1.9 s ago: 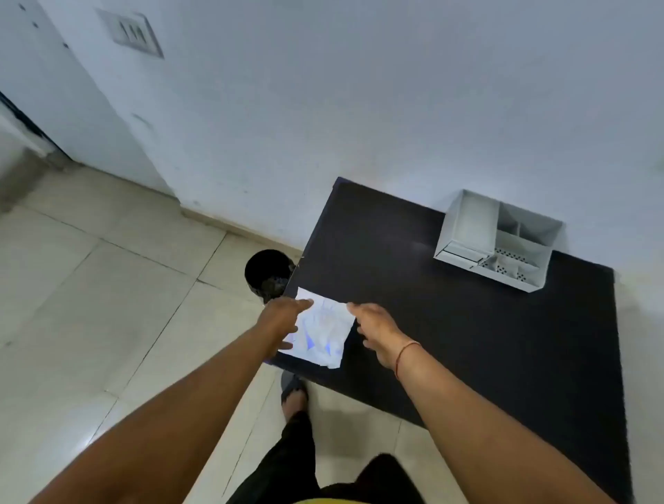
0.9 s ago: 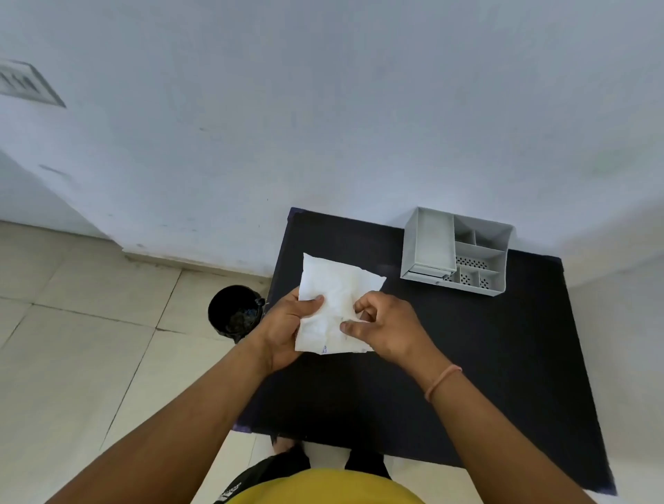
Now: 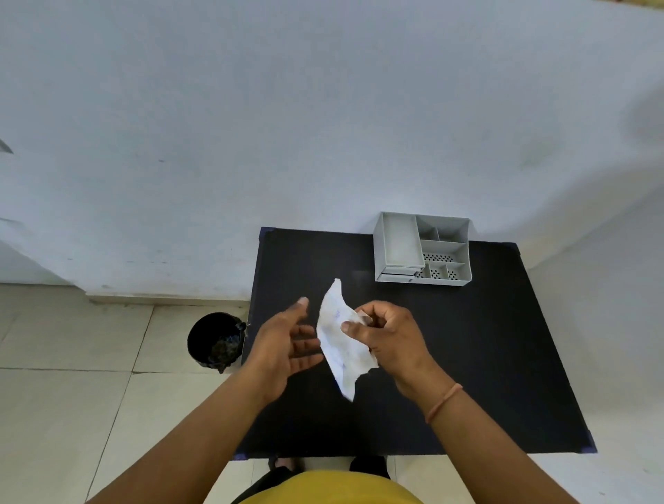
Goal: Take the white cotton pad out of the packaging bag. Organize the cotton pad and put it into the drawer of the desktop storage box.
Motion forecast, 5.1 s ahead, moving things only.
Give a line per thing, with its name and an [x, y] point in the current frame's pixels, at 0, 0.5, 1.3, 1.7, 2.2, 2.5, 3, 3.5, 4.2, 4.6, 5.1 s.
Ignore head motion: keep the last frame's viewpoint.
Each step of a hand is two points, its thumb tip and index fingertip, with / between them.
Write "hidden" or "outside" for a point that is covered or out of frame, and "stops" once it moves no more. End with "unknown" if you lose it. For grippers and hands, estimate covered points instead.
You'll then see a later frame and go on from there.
white packaging bag with blue print: [342, 339] [337, 362] [342, 384] [312, 357] [316, 383] [320, 393] [292, 376] [302, 392] [292, 388] stops
white cotton pad: hidden hidden hidden hidden hidden hidden [372, 381] [395, 359] [383, 376] [427, 346] [472, 313]
left hand: [315, 306]/[319, 318] [342, 332]/[343, 336] [353, 364]/[358, 364] [294, 339]/[293, 338] [294, 380]/[301, 364] [300, 394]/[301, 373] [252, 345]/[256, 362] [296, 354]/[276, 341] [380, 354]/[373, 350] [428, 340]/[420, 329] [474, 309]/[456, 303]
right hand: [342, 327]/[349, 325] [343, 353]/[353, 323] [338, 387]/[332, 380] [354, 382]/[343, 366] [342, 391]/[331, 379] unknown

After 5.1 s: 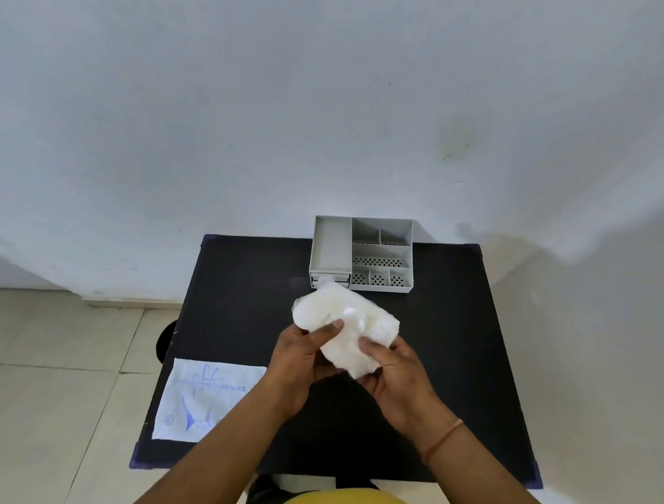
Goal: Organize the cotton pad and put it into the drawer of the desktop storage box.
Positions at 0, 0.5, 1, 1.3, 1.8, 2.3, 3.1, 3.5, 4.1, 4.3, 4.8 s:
white cotton pad: [345, 327] [352, 338] [354, 331] [357, 340] [351, 334] [350, 361] [348, 381] [334, 372] [319, 337] [316, 332] [352, 319]
left hand: [339, 324]/[337, 316] [330, 332]/[333, 301] [335, 339]/[336, 314] [343, 340]/[340, 323] [344, 341]/[334, 321] [338, 381]/[336, 375] [321, 352]/[329, 341] [319, 335]/[324, 342] [311, 323]/[310, 321] [315, 313]/[314, 312] [315, 280]/[318, 280]
right hand: [359, 341]/[362, 322] [371, 351]/[360, 333] [379, 349]/[367, 309] [388, 321]/[369, 317] [386, 328]/[368, 318] [378, 361]/[372, 325] [373, 378]/[359, 361] [360, 373]/[350, 351] [333, 350]/[330, 340] [328, 348]/[327, 338] [354, 339]/[359, 333]

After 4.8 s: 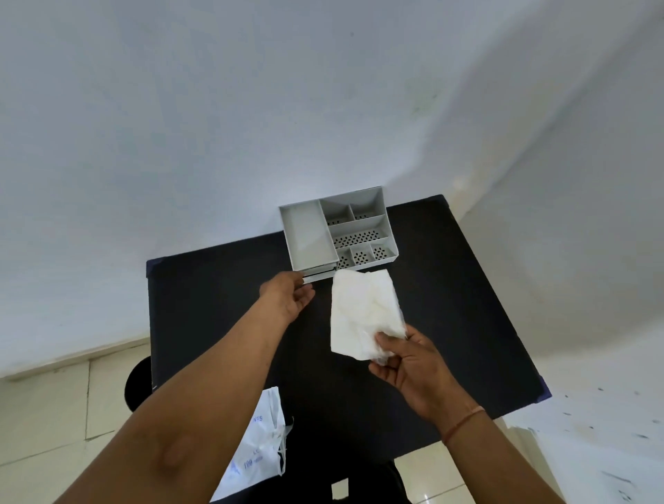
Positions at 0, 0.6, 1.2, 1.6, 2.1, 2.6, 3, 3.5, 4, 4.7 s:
white cotton pad: [366, 314] [366, 311] [340, 306] [323, 295] [326, 295] [328, 296] [321, 297] stops
small gray storage box drawer: [320, 276] [315, 278] [317, 291] [325, 294] stops
left hand: [303, 279]/[305, 279] [307, 282]/[306, 286] [309, 332]/[310, 328] [301, 299]/[309, 310] [315, 313]/[313, 310] [340, 325]/[313, 303] [319, 336]/[306, 296] [313, 347]/[307, 334] [318, 348]/[308, 346] [317, 346]/[313, 342]
right hand: [377, 335]/[377, 325] [378, 331]/[377, 322] [354, 320]/[353, 313] [337, 304]/[338, 302] [345, 302]/[345, 297] [349, 322]/[343, 296] [340, 302]/[329, 275] [344, 340]/[328, 313] [324, 321]/[317, 299] [345, 338]/[332, 314]

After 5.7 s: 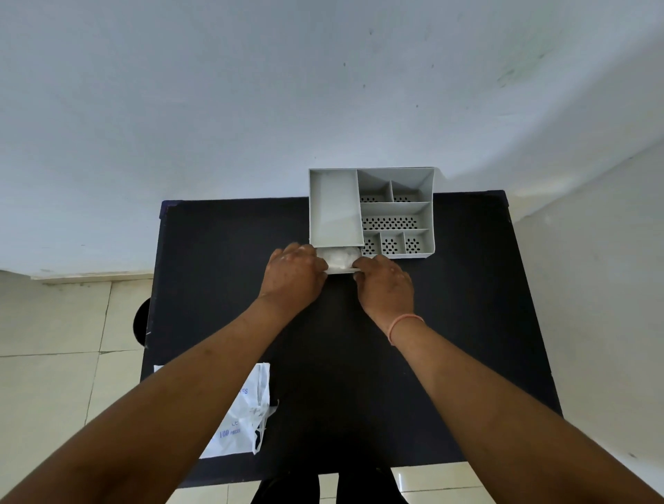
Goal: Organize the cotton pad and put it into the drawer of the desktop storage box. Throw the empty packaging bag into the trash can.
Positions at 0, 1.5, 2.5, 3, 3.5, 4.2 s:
white packaging bag with blue print: [230, 414] [96, 480] hidden hidden hidden hidden
left hand: [320, 269]/[318, 269] [197, 385]/[196, 384] [204, 436]/[186, 408] outside outside outside
right hand: [359, 272]/[356, 266] [244, 377]/[261, 370] [254, 361]/[244, 363] outside outside outside

